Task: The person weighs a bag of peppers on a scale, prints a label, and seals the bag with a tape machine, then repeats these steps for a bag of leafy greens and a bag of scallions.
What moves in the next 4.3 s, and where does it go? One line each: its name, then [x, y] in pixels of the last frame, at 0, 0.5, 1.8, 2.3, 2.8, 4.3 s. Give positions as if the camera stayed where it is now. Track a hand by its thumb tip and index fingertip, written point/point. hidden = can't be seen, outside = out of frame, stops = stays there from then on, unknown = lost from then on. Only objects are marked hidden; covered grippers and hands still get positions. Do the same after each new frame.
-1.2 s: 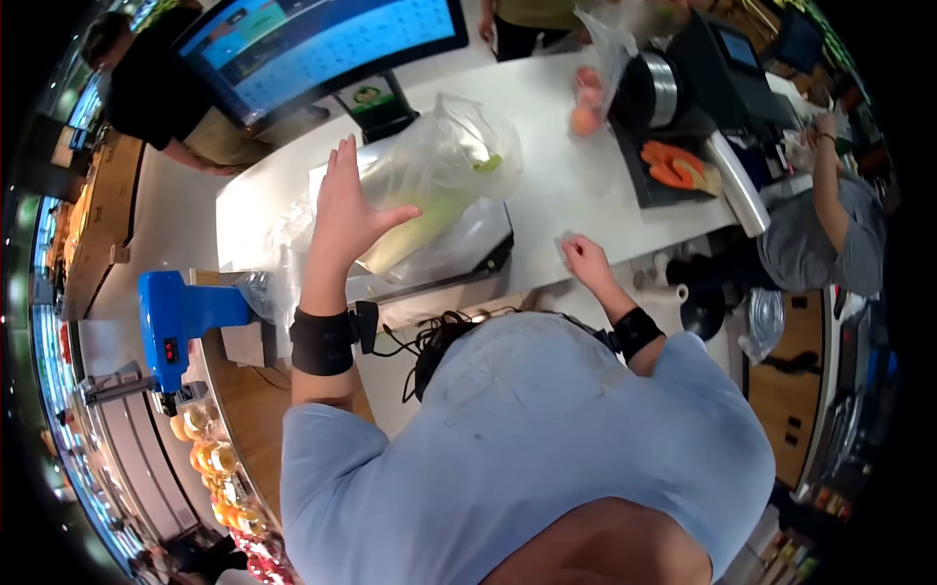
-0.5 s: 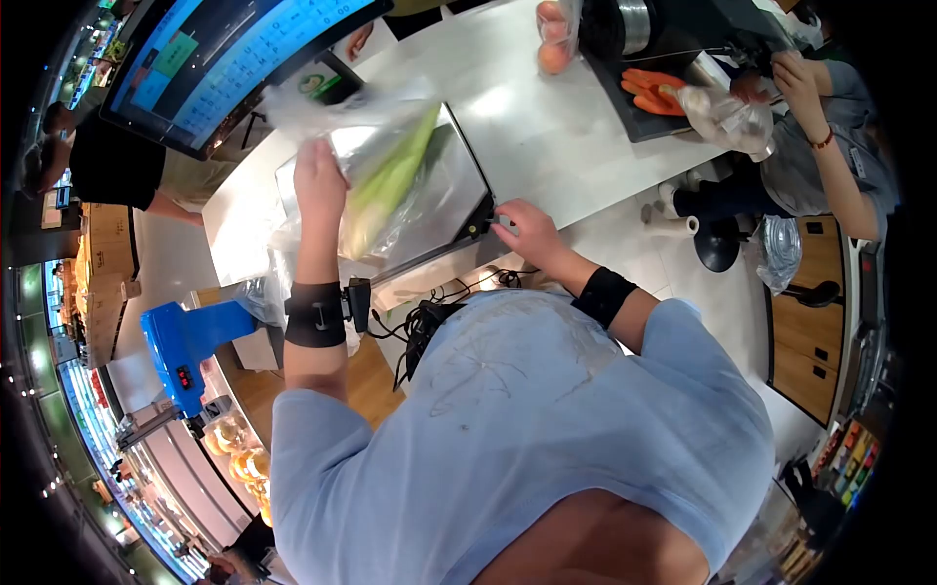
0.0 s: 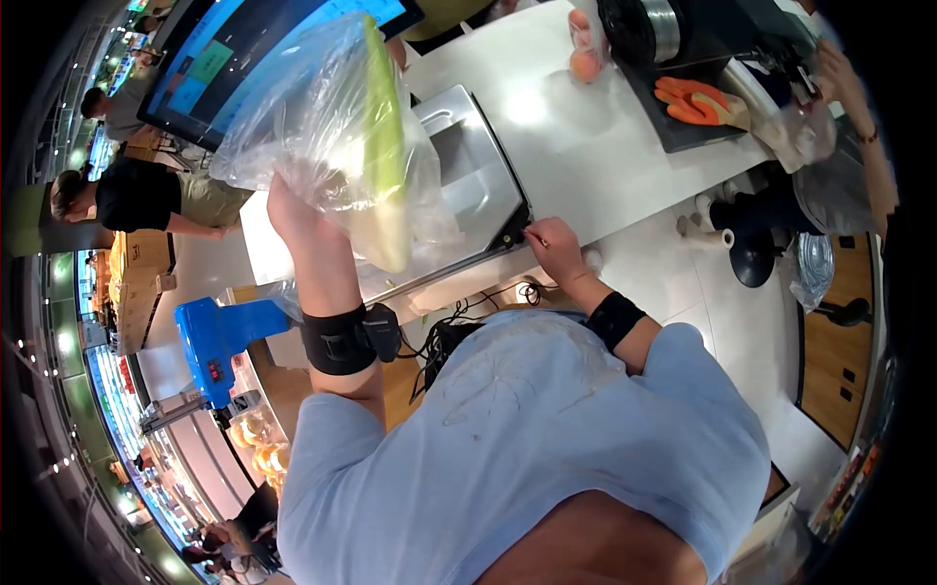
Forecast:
clear plastic bag with green vegetable: [366, 146] [385, 124] [483, 141] [617, 308] [725, 297] [801, 130]
small white printed label: [529, 234] [483, 116] hidden hidden hidden hidden
left hand: [277, 160]/[295, 146] [268, 164]/[298, 136] [343, 156]/[327, 104] [542, 159]/[536, 109] [824, 208]/[842, 167] [827, 72]/[810, 56]
right hand: [529, 231]/[531, 230] [505, 124]/[512, 108] [538, 64]/[446, 73] [604, 296]/[537, 269] [752, 243]/[724, 209] [813, 100]/[808, 102]

